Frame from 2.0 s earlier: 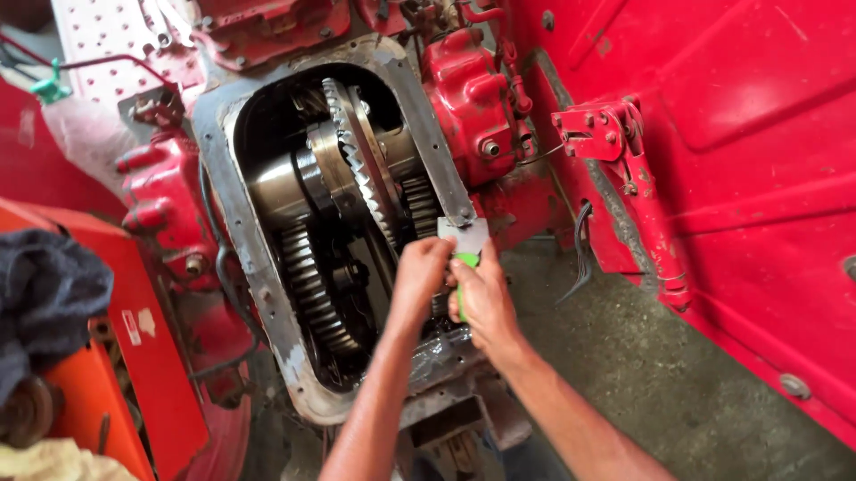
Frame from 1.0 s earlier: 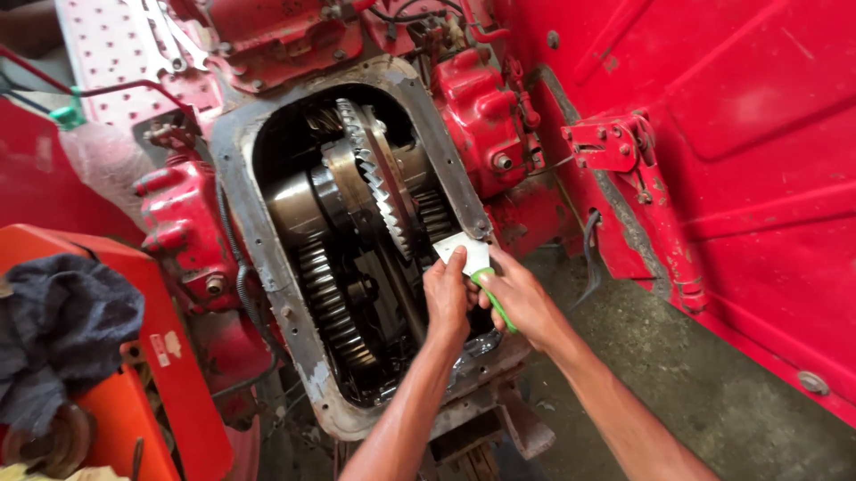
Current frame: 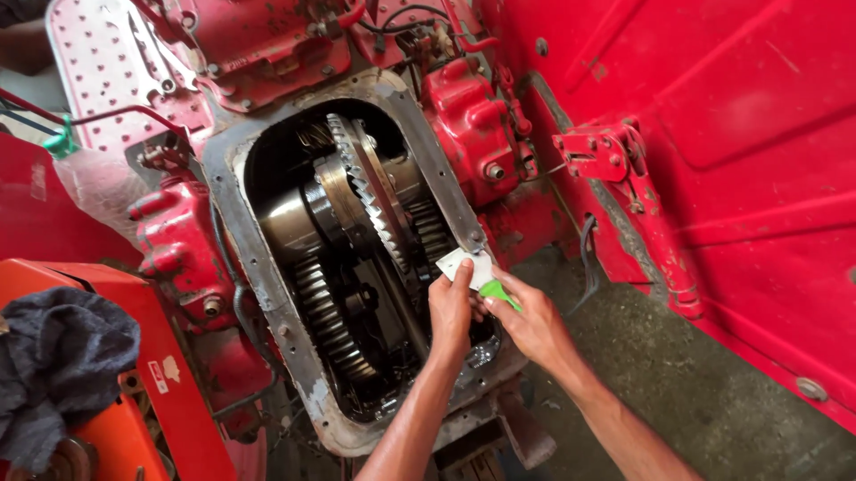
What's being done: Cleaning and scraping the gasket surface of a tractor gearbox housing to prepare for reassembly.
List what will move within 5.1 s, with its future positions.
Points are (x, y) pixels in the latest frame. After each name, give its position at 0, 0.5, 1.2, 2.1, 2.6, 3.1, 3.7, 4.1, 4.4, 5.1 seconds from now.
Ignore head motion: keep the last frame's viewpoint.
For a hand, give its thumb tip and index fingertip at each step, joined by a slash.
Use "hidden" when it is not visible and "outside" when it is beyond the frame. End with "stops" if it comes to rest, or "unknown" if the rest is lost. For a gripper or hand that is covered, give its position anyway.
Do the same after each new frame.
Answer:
green-handled metal scraper: (481, 281) (490, 277) (506, 209) (504, 210) (503, 210) (503, 213) (565, 273) (488, 239) (468, 244) (474, 234)
left hand: (466, 264)/(479, 278) (434, 244)/(443, 245) (469, 245)/(476, 234) (453, 190)/(443, 197) (469, 222)/(460, 200) (450, 197)/(452, 197) (529, 252)/(521, 211) (480, 308)/(480, 307) (416, 236)/(427, 230) (420, 198)/(429, 186)
right hand: (491, 300)/(493, 268) (508, 294)/(496, 273) (498, 242)/(523, 209) (494, 243)/(519, 213) (493, 241)/(518, 211) (494, 244)/(516, 215) (556, 307)/(580, 271) (506, 259)/(491, 239) (489, 256)/(480, 253) (481, 256)/(478, 248)

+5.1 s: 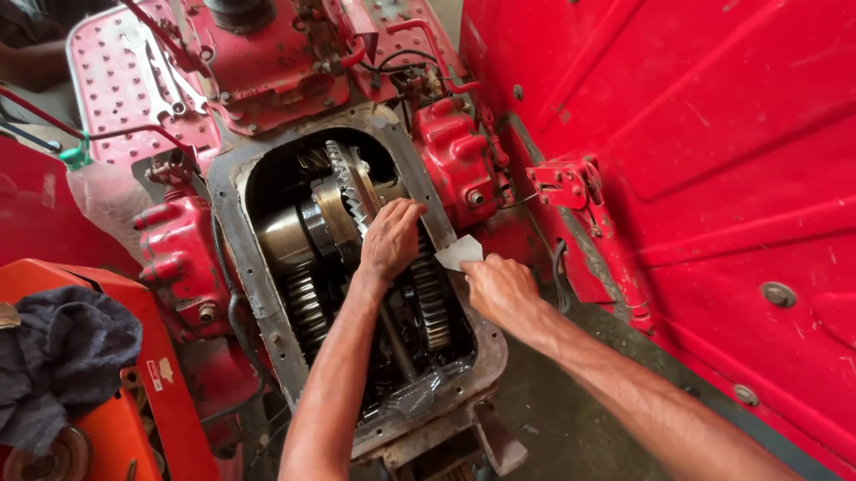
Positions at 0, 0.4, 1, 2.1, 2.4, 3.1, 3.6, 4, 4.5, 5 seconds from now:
green-handled metal scraper: (463, 257) (468, 266) (458, 221) (429, 197) (426, 196) (426, 196) (431, 187) (435, 185) (432, 193) (416, 192)
grey strip of old gasket: (415, 179) (415, 179) (415, 179) (415, 179) (415, 179) (415, 179) (410, 156) (424, 163) (426, 177) (419, 167)
left hand: (413, 222)/(421, 212) (401, 216)/(411, 198) (404, 214)/(403, 171) (374, 182)/(380, 146) (373, 187)/(375, 153) (385, 196)/(379, 157) (374, 193)/(371, 154) (378, 190)/(376, 155) (376, 189)/(377, 158) (376, 200)/(372, 167)
right hand: (469, 277)/(467, 270) (473, 280)/(466, 271) (454, 249)/(453, 240) (433, 216)/(446, 219) (430, 214)/(450, 217) (429, 205)/(430, 200) (446, 201)/(452, 194) (439, 197)/(446, 193) (440, 200)/(448, 194) (433, 211)/(437, 210)

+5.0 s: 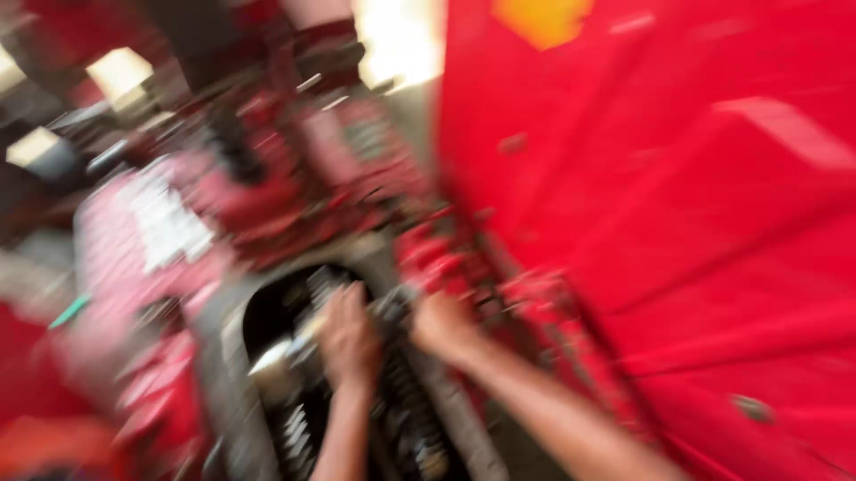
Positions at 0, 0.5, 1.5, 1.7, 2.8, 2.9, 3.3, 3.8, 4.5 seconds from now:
green-handled metal scraper: (399, 306) (401, 300) (400, 288) (404, 281) (387, 262) (389, 263) (379, 274) (379, 260) (377, 253)
grey strip of old gasket: (388, 294) (391, 295) (382, 282) (370, 283) (349, 235) (351, 236) (345, 243) (344, 234) (338, 234)
left hand: (359, 318)/(354, 288) (345, 318)/(339, 299) (357, 314)/(356, 286) stops
right hand: (415, 323)/(420, 320) (412, 327)/(395, 313) (401, 299)/(413, 298) (409, 295)/(405, 284) (385, 270)/(392, 265) (386, 270)/(394, 263) (381, 280)/(395, 271) (385, 268)/(391, 259) (372, 265)/(380, 256)

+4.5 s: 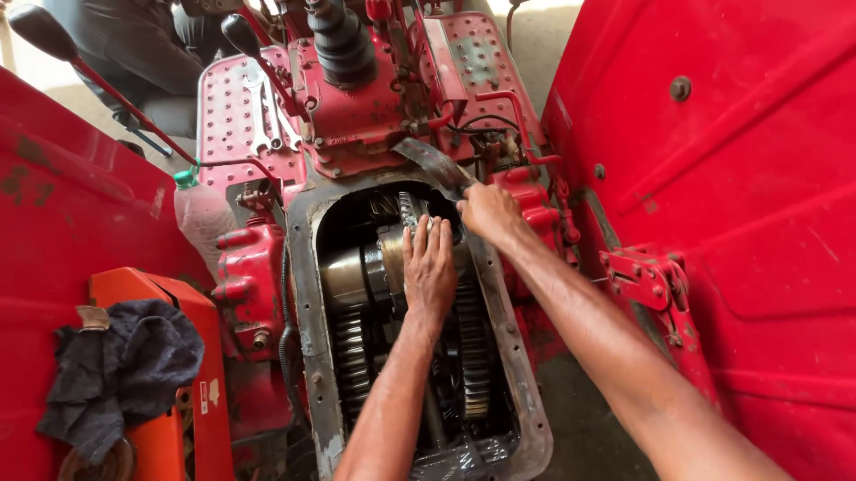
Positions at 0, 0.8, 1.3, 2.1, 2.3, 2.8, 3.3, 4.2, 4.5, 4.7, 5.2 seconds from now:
green-handled metal scraper: (465, 191) (463, 205) (466, 193) (512, 155) (509, 149) (496, 123) (641, 408) outside outside outside outside
grey strip of old gasket: (435, 162) (441, 163) (436, 158) (459, 131) (460, 137) (456, 137) (582, 406) hidden hidden hidden hidden
left hand: (437, 251)/(443, 220) (444, 250)/(448, 219) (444, 251)/(448, 221) (446, 254)/(452, 224) (447, 255)/(453, 226) (448, 255)/(457, 226) (455, 280)/(461, 247) outside outside outside (391, 465)/(424, 455)
right hand: (458, 202)/(466, 195) (469, 216)/(474, 205) (465, 205)/(470, 200) (520, 149)/(515, 165) (510, 152)/(510, 170) (484, 136)/(489, 133) (634, 415)/(638, 388) outside outside outside outside

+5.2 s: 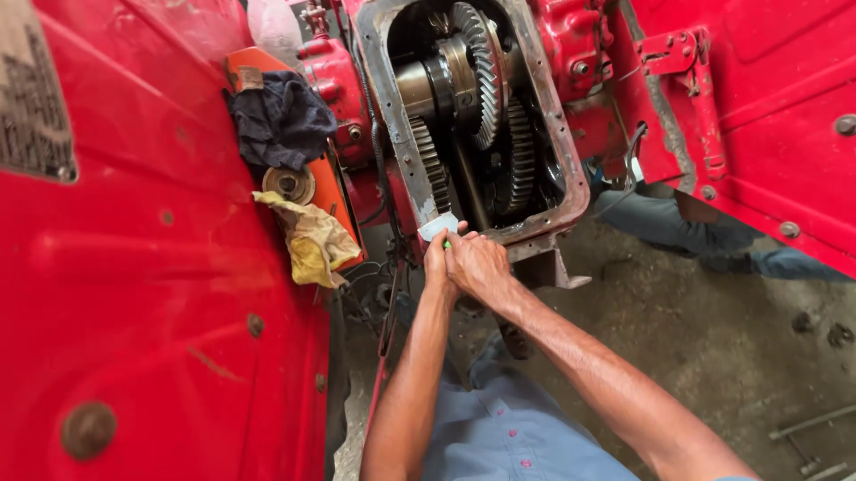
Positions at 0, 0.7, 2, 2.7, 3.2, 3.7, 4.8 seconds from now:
green-handled metal scraper: (441, 232) (446, 233) (453, 233) (457, 228) (457, 226) (449, 239) (446, 226)
left hand: (443, 230)/(466, 225) (450, 225)/(468, 220) (442, 225)/(461, 233) (451, 223)/(465, 239) (451, 226)/(467, 228) (444, 238)/(459, 252) (442, 232)/(459, 246)
right hand: (451, 251)/(454, 241) (449, 239)/(454, 237) (457, 241)/(467, 224) (463, 232)/(473, 212) (467, 231)/(470, 210) (457, 251)/(465, 229) (453, 235)/(447, 215)

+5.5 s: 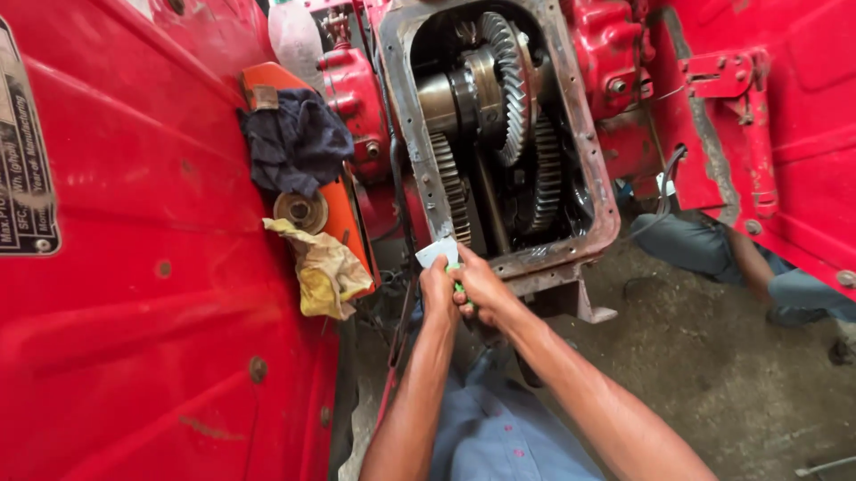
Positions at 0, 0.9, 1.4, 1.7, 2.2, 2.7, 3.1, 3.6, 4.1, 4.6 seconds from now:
green-handled metal scraper: (444, 262) (442, 273) (438, 262) (459, 270) (462, 255) (469, 260) (462, 253) (460, 260) (466, 250) (464, 239)
left hand: (440, 260)/(453, 275) (439, 263)/(446, 283) (436, 259)/(448, 272) (455, 262)/(468, 277) (454, 254)/(472, 260) (467, 257)/(478, 271) (461, 255)/(469, 270) (461, 259)/(471, 274) (462, 244)/(480, 245) (453, 237)/(475, 246)
right hand: (452, 275)/(444, 249) (443, 287)/(444, 261) (445, 280)/(461, 251) (466, 282)/(478, 258) (469, 263)/(463, 252) (478, 266)/(470, 258) (472, 266)/(461, 256) (471, 272)/(463, 267) (476, 254)/(464, 248) (472, 245)/(462, 236)

